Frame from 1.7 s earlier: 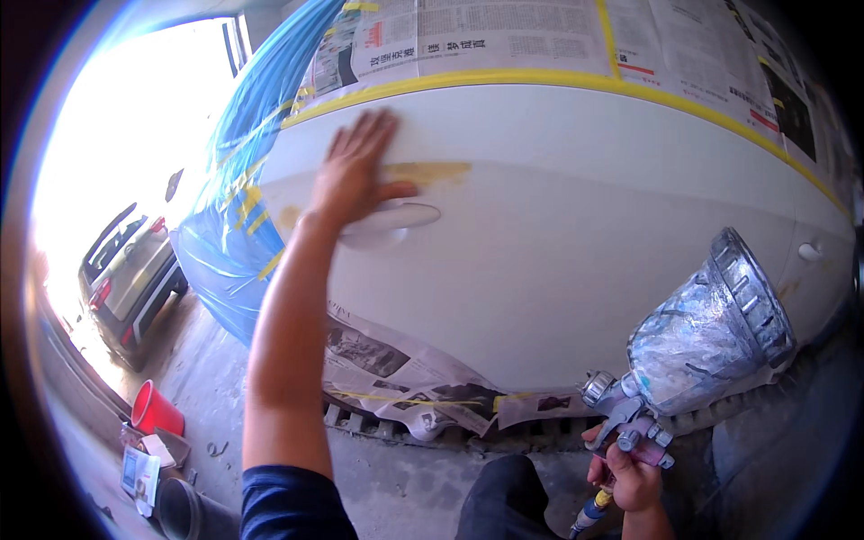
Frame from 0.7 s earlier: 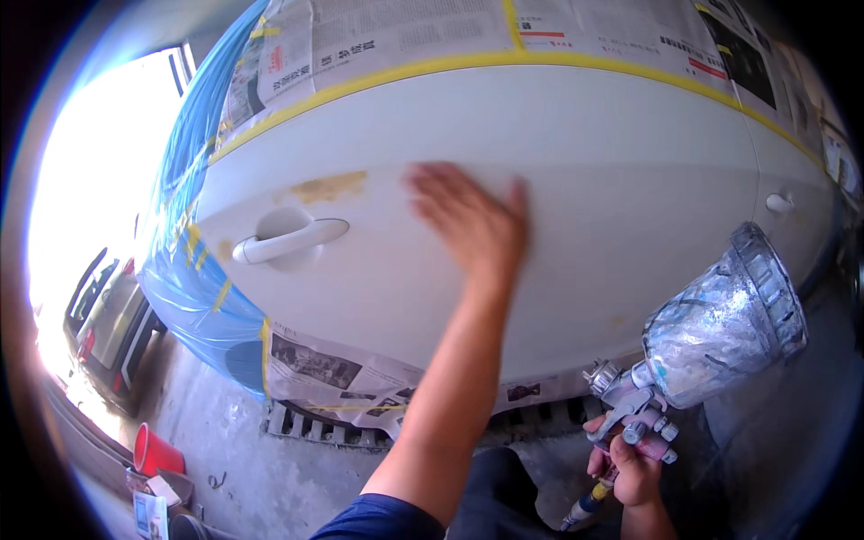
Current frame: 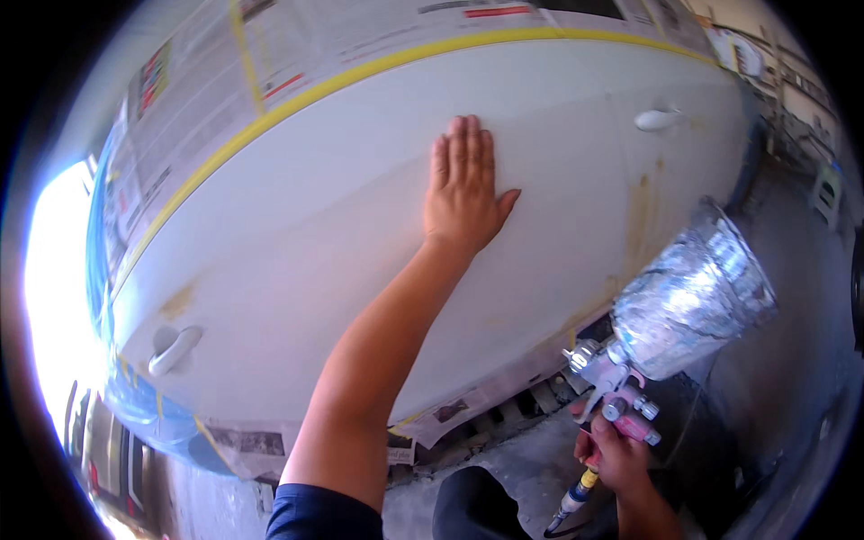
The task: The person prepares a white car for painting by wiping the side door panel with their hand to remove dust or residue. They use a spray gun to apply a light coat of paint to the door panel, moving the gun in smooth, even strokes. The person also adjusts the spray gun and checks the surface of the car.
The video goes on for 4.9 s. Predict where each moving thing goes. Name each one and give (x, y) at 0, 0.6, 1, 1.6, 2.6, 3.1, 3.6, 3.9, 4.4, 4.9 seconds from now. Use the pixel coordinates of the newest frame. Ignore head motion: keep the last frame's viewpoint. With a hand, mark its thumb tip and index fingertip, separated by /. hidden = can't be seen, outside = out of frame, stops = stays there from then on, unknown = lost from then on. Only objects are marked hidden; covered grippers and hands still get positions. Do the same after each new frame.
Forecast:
paint spray gun with cup and air hose: (661, 331) (663, 346) (636, 352) (638, 346) (509, 328) (514, 316) (484, 324) (507, 323) (479, 345) (438, 372)
left hand: (515, 189)/(484, 132) (525, 178)/(509, 122) (484, 166)/(474, 106) (482, 198)/(479, 135) (438, 356)/(463, 342) (440, 340)/(462, 330) (409, 384)/(425, 366) (419, 380)/(440, 369) (461, 333)/(499, 322) (454, 351)/(496, 340)
right hand: (591, 425)/(584, 410) (592, 418)/(577, 413) (566, 428)/(562, 417) (583, 428)/(578, 421) (529, 437)/(536, 423) (532, 450)/(546, 431) (509, 437)/(518, 421) (514, 416)/(525, 415) (480, 447)/(499, 416) (439, 447)/(458, 433)

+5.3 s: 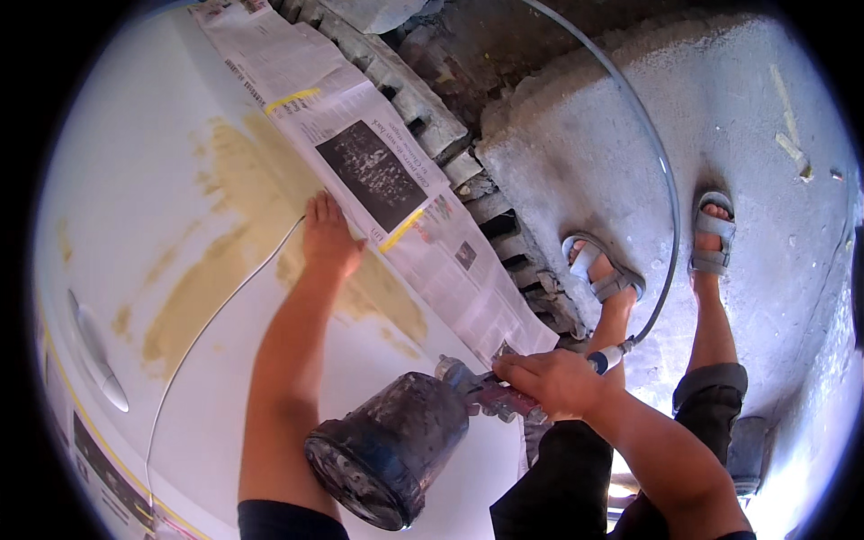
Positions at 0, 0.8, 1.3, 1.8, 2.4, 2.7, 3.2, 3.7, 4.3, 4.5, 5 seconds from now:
paint spray gun with cup and air hose: (419, 427) (433, 421) (440, 429) (453, 442) (515, 488) (547, 504) (567, 517) (567, 524) (571, 538) (575, 536) outside
left hand: (365, 245)/(341, 203) (438, 339)/(418, 292) (434, 323)/(410, 276) (422, 302)/(397, 261) (450, 333)/(427, 296) (522, 421)/(510, 391) (491, 388)/(475, 357) (477, 416)/(467, 382) (485, 466)/(479, 435) (500, 432)/(490, 405) (429, 458)/(394, 439)
right hand: (522, 400)/(501, 370) (535, 401)/(516, 373) (545, 403)/(524, 376) (555, 411)/(535, 386) (593, 435)/(575, 421) (611, 454)/(592, 442) (621, 462)/(607, 452) (618, 468)/(604, 459) (628, 481)/(605, 477) (630, 478)/(606, 474) (612, 520)/(592, 518)

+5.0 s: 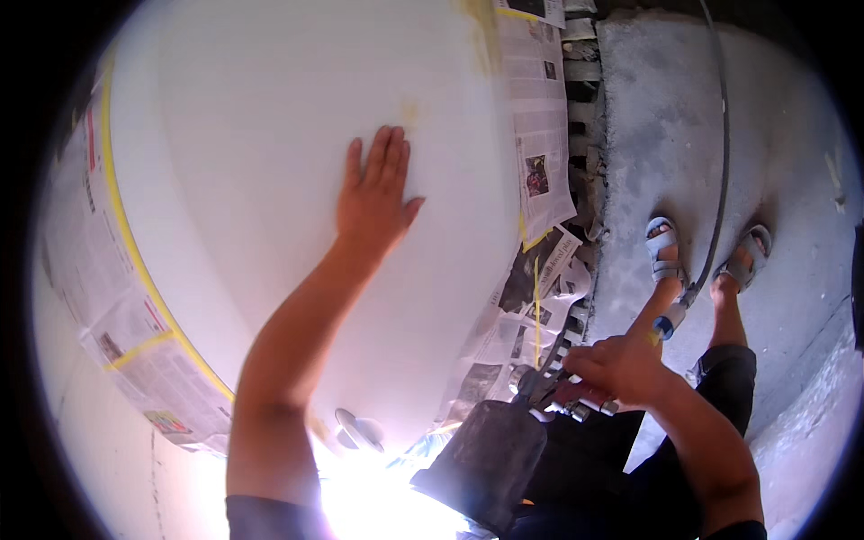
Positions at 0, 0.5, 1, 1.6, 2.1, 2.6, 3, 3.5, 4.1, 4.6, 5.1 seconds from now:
paint spray gun with cup and air hose: (502, 440) (493, 494) (479, 504) (464, 495) (453, 488) (472, 432) (395, 376) (399, 226) (327, 125) outside outside
left hand: (418, 196)/(404, 142) (425, 380)/(434, 349) (437, 432)/(439, 412) (409, 380)/(374, 355) (429, 359)/(419, 320) (449, 259)/(447, 210) (242, 62)/(188, 51) (408, 168)/(404, 106) (407, 58)/(411, 13) outside outside
right hand: (586, 388)/(570, 363) (560, 454)/(554, 442) (539, 469)/(523, 459) (526, 467)/(521, 455) (533, 456)/(531, 443) (596, 396)/(601, 369) (578, 333)/(569, 281) (591, 216)/(577, 165) (546, 115)/(536, 63) outside outside

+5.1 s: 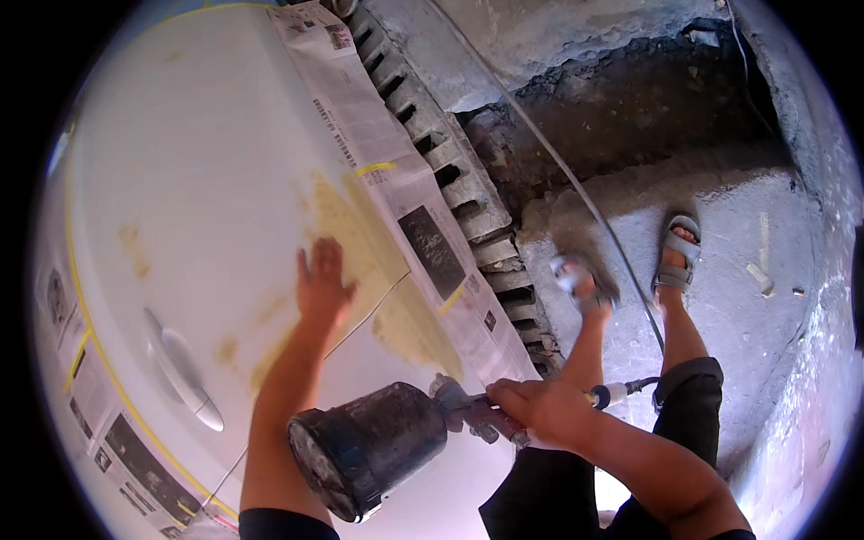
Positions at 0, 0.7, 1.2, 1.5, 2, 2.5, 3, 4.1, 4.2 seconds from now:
paint spray gun with cup and air hose: (398, 435) (387, 362) (389, 373) (390, 393) (372, 449) (301, 517) (294, 533) (250, 534) (248, 537)
left hand: (356, 281)/(336, 243) (359, 196)/(348, 167) (375, 235)/(360, 202) (401, 289)/(389, 251) (318, 284)/(293, 245) (297, 385)/(257, 353) (306, 420)/(264, 391) (224, 446)/(184, 437) (234, 457)/(193, 450)
right hand: (498, 419)/(498, 395) (490, 356)/(485, 331) (500, 363)/(489, 335) (491, 379)/(484, 356) (479, 419)/(458, 390) (388, 494)/(362, 467) (367, 516)/(331, 489) (288, 504)/(254, 484) (286, 509)/(252, 488)

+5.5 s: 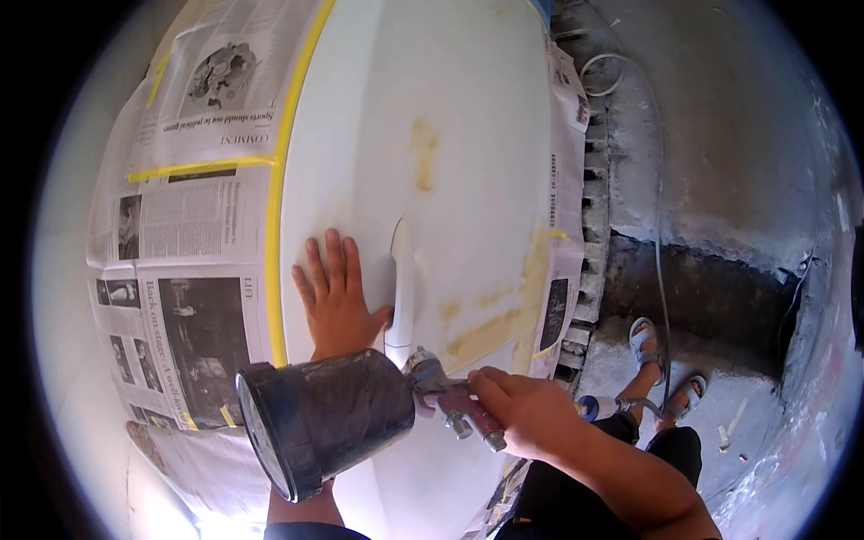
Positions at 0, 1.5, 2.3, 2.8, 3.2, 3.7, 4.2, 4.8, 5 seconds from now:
paint spray gun with cup and air hose: (365, 412) (430, 435) (433, 409) (431, 404) (382, 385) (350, 157) outside outside outside
left hand: (386, 299)/(350, 228) (459, 319)/(435, 279) (455, 207)/(430, 167) (408, 195)/(391, 151) (366, 269)/(312, 232) (388, 52)/(344, 26) outside outside outside
right hand: (492, 419)/(478, 377) (539, 434)/(540, 406) (542, 407)/(539, 377) (533, 401)/(536, 376) (496, 377)/(493, 340) (493, 150)/(479, 104) outside outside outside

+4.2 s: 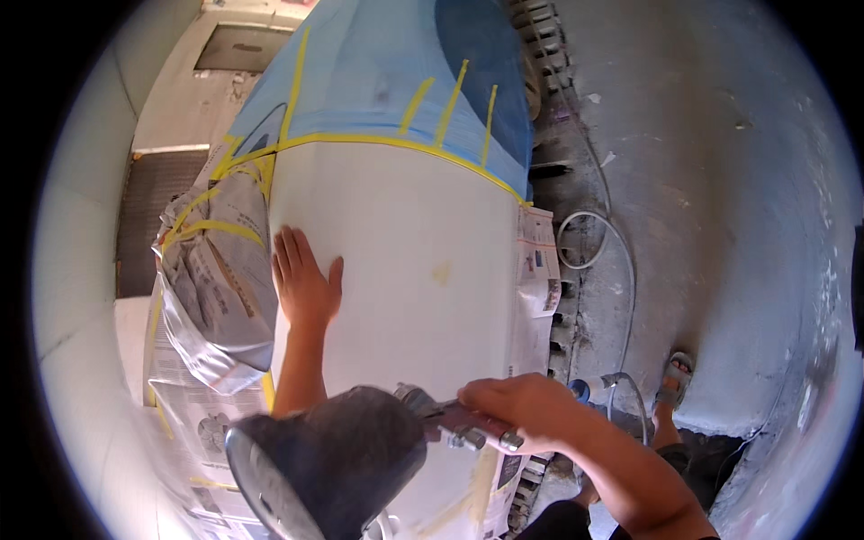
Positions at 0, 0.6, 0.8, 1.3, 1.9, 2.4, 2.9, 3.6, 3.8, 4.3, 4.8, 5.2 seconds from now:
paint spray gun with cup and air hose: (365, 452) (424, 188) (431, 210) (501, 223) (458, 403) (483, 365) (496, 352) (520, 335) (519, 331) (523, 336) (528, 363) (535, 396)
left hand: (337, 264)/(294, 234) (317, 185)/(289, 164) (330, 191)/(301, 167) (322, 237)/(280, 221) (355, 215)/(313, 191) (413, 236)/(387, 198) (490, 261)/(493, 230) (494, 308)/(504, 281) (506, 237)/(509, 206) (508, 230)/(512, 205) (495, 340)/(502, 318) (505, 357)/(510, 330)
right hand: (475, 425)/(462, 400) (488, 287)/(480, 262) (492, 294)/(479, 266) (509, 313)/(504, 298) (549, 389)/(536, 353) (558, 365)/(557, 337) (560, 361)/(561, 342) (574, 354)/(576, 340) (572, 352)/(574, 337) (576, 358)/(577, 341) (581, 379)/(581, 366) (585, 404)/(584, 388)

